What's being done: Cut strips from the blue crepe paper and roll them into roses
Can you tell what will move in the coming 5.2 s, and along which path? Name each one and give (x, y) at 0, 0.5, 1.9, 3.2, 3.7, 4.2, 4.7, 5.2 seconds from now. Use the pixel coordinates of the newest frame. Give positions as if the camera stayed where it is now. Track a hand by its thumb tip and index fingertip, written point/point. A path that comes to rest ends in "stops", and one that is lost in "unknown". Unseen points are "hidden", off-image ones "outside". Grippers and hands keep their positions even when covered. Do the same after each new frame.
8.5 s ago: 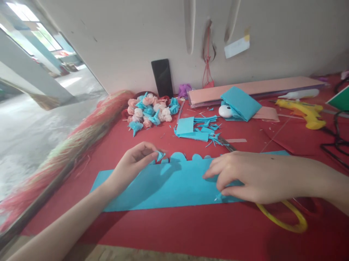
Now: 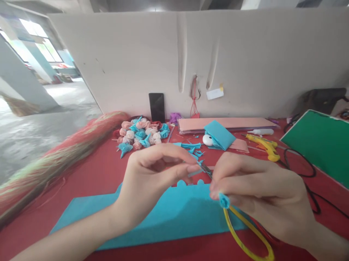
blue crepe paper rose: (224, 201) (234, 224) (218, 203) (225, 198) (225, 200) (221, 202) (219, 200) (220, 204)
small blue crepe paper petal: (195, 172) (212, 188) (203, 189) (208, 185) (212, 178) (213, 182) (212, 182) (214, 187)
left hand: (200, 167)/(199, 167) (211, 186)/(200, 188) unknown
right hand: (225, 195)/(211, 205) (237, 204)/(213, 213) (212, 205)/(201, 217) (211, 195)/(204, 211) (229, 191)/(213, 199) (230, 191)/(212, 200) (228, 194)/(212, 198) (223, 198)/(211, 204)

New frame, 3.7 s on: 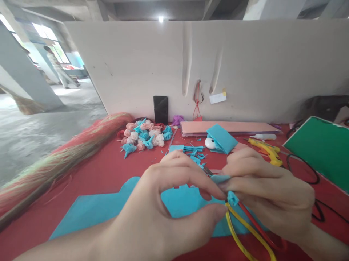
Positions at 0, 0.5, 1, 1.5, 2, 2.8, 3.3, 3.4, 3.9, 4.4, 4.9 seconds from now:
blue crepe paper rose: (232, 199) (228, 201) (226, 199) (227, 203) (228, 202) (237, 193) (231, 194) (234, 190) (225, 191) (221, 186) (217, 186)
small blue crepe paper petal: (220, 178) (220, 183) (219, 182) (221, 187) (212, 186) (212, 173) (221, 188) (219, 179) (224, 181) (223, 180) (222, 182)
left hand: (222, 200)/(227, 209) (215, 199)/(223, 209) (211, 197)/(217, 206) (215, 206)/(221, 218) (213, 178)/(208, 184) (206, 173)/(214, 178) (224, 188)/(239, 194) (220, 181)/(229, 183) (226, 185)/(238, 187) (225, 196)/(236, 191) (223, 193)/(226, 192)
right hand: (236, 191)/(221, 198) (236, 191)/(220, 199) (235, 193)/(219, 197) (230, 197)/(218, 202) (230, 197)/(215, 204) (228, 184)/(221, 196) (228, 194)/(235, 211) (227, 191)/(235, 208) (223, 193)/(232, 212) (221, 186)/(224, 197) (215, 183)/(219, 192)

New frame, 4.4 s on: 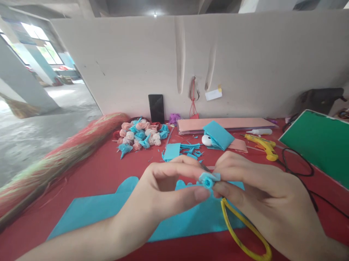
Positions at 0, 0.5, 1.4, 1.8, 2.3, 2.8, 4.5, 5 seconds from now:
blue crepe paper rose: (208, 182) (204, 182) (201, 179) (206, 173) (204, 181) (200, 180) (204, 187) (202, 186)
left hand: (211, 192)/(219, 187) (210, 189)/(211, 188) (211, 190)/(210, 189) (203, 178)/(212, 177) (208, 190)/(207, 183) (204, 185)/(204, 185) unknown
right hand: (209, 182)/(211, 193) (203, 180)/(206, 189) (202, 183)/(203, 188) (205, 176)/(207, 185) (204, 189)/(215, 199) (198, 201)/(206, 189) (208, 196)/(215, 212) (214, 193)/(217, 209)

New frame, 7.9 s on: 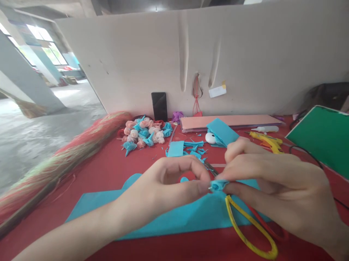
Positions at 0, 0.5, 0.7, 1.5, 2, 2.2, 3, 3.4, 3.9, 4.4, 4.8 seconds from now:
blue crepe paper rose: (218, 186) (216, 177) (216, 175) (218, 184) (216, 174) (216, 173) (214, 177) (213, 172) (217, 182) (216, 175) (216, 173)
left hand: (213, 184)/(211, 196) (213, 180)/(214, 191) (215, 178)/(219, 190) (219, 192)/(220, 196) (211, 176)/(217, 186) (211, 173)/(219, 189) (218, 183)/(223, 181) (211, 181)/(205, 188) (194, 176)/(216, 192) unknown
right hand: (219, 183)/(219, 186) (214, 180)/(218, 184) (214, 178)/(217, 182) (217, 178)/(218, 183) (216, 178)/(215, 176) (216, 177)/(214, 180) (219, 175)/(218, 181) (226, 175)/(224, 179) (222, 181)/(223, 193) (218, 182)/(218, 188) (214, 178)/(220, 196)

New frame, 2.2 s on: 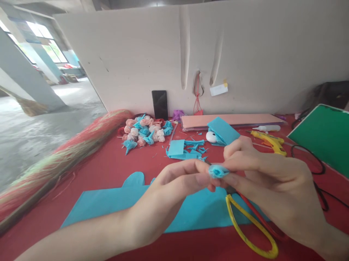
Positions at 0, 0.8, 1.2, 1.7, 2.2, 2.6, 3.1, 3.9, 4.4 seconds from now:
blue crepe paper rose: (218, 172) (215, 176) (215, 171) (219, 181) (217, 174) (218, 172) (219, 167) (241, 227) (237, 224)
left hand: (212, 171)/(221, 189) (220, 182)/(225, 180) (212, 180)/(206, 187) (195, 175)/(217, 192) unknown
right hand: (218, 176)/(216, 179) (221, 174)/(220, 180) (228, 174)/(226, 178) (224, 180)/(225, 193) (219, 181)/(219, 188) (216, 177)/(222, 195) (215, 184)/(206, 183) (260, 215)/(224, 206) (249, 217)/(232, 206)

